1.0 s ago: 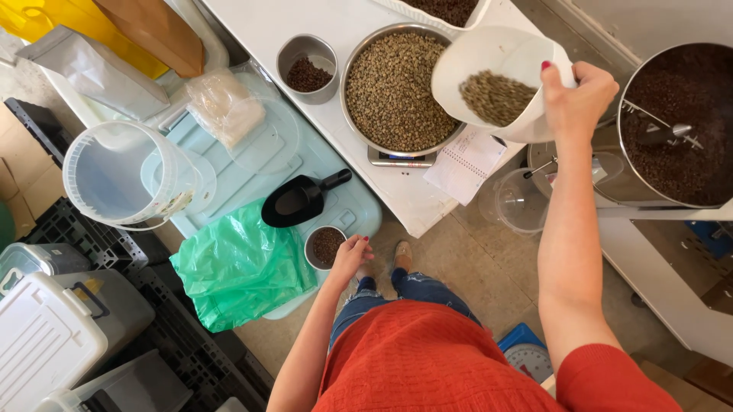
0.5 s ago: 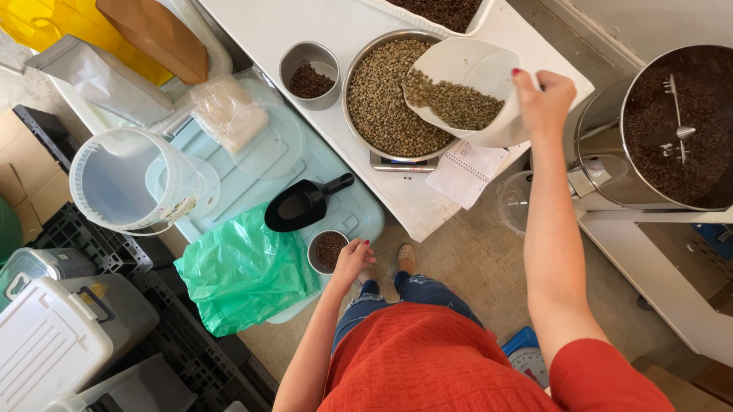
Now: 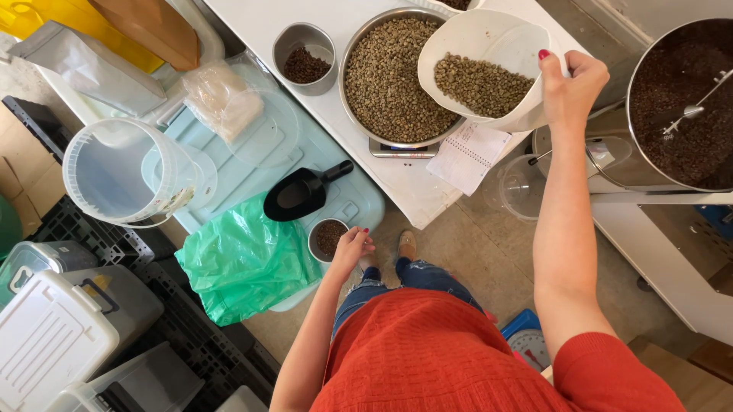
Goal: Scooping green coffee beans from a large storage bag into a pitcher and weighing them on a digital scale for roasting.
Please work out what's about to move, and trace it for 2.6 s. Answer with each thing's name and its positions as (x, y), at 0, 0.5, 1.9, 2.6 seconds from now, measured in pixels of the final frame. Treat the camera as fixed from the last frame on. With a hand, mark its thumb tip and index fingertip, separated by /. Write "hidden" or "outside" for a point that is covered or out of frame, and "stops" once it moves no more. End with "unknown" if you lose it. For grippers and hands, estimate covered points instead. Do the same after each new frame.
white plastic pitcher: (487, 70) (497, 77) (501, 72) (507, 110)
left hand: (366, 231)/(368, 240) (379, 126)/(385, 121) (392, 51)/(406, 49) (346, 161)/(345, 146)
right hand: (544, 56)/(572, 87) (541, 60)/(574, 89) (551, 56)/(582, 90) (569, 113)/(577, 143)

